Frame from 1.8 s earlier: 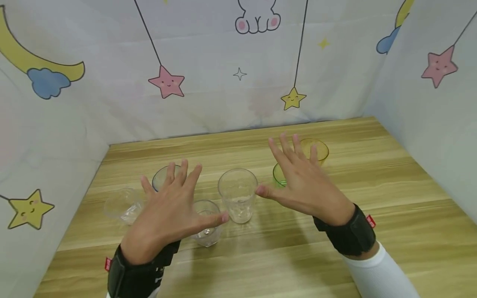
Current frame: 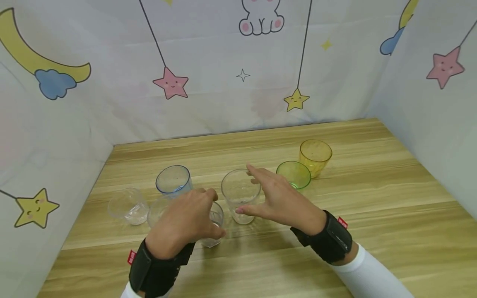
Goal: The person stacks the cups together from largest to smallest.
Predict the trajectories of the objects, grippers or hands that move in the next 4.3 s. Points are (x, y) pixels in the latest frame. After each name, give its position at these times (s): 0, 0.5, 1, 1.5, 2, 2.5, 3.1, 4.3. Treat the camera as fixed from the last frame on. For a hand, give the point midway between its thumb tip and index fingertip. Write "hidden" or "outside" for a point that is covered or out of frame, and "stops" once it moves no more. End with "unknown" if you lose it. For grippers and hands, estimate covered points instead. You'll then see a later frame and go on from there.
clear faceted plastic cup: (211, 222) (210, 217) (203, 203) (199, 192) (196, 180) (201, 178) (210, 178) (237, 182)
left hand: (217, 216) (215, 209) (207, 192) (200, 181) (192, 171) (195, 170) (201, 171) (239, 174)

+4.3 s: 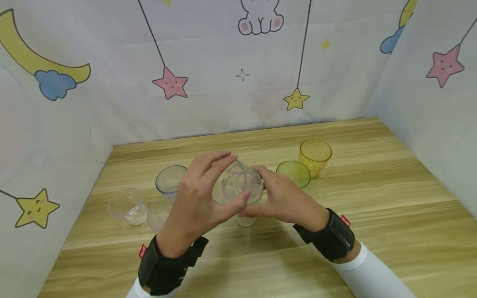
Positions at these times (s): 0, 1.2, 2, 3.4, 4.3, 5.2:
clear faceted plastic cup: (162, 214) (162, 214) (162, 214) (162, 214) (162, 214) (176, 218)
left hand: (238, 174) (241, 179) (229, 182) (198, 182) (186, 192) (178, 202)

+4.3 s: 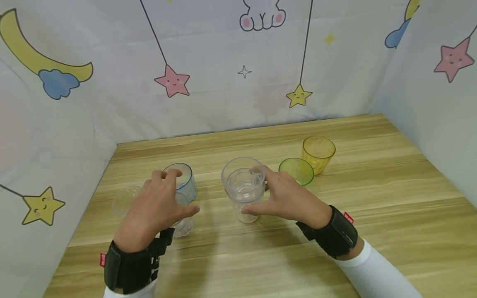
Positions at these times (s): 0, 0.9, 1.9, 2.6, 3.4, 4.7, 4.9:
clear faceted plastic cup: (178, 217) (178, 216) (190, 211) (196, 194) (193, 180) (196, 168) (208, 168)
left hand: (188, 190) (181, 200) (191, 197) (197, 184) (193, 170) (174, 157) (187, 157)

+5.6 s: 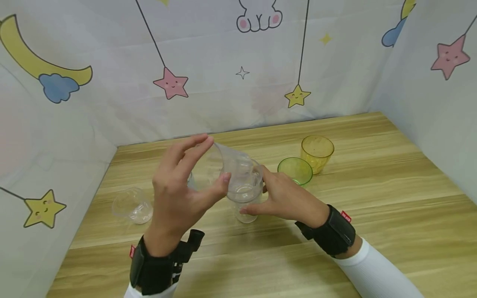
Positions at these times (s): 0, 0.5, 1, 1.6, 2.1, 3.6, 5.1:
clear faceted plastic cup: (224, 168) (235, 170) (235, 166) stops
left hand: (216, 155) (232, 158) (236, 157) (240, 162) (234, 160) (209, 166) (189, 163)

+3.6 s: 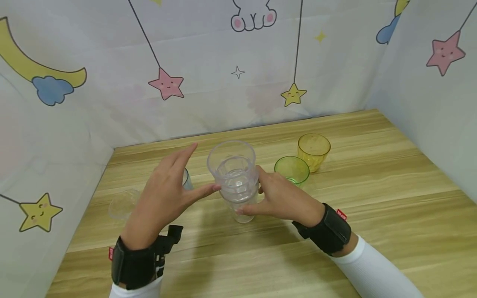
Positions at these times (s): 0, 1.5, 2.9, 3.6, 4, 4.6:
left hand: (204, 166) (184, 164) (182, 170) (180, 175) (181, 174) (183, 170)

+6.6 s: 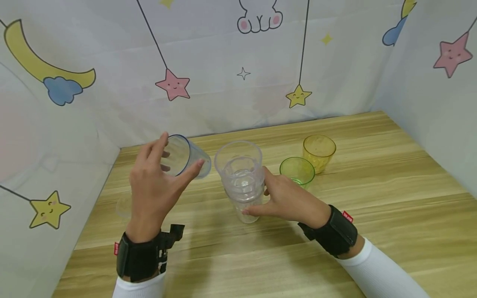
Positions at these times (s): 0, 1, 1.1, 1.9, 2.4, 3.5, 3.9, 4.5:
blue translucent plastic cup: (186, 156) (181, 152) (181, 152) (184, 150) (198, 153) (244, 151) stops
left hand: (182, 148) (171, 141) (171, 140) (167, 142) (180, 147) (213, 147) (220, 147) (235, 151)

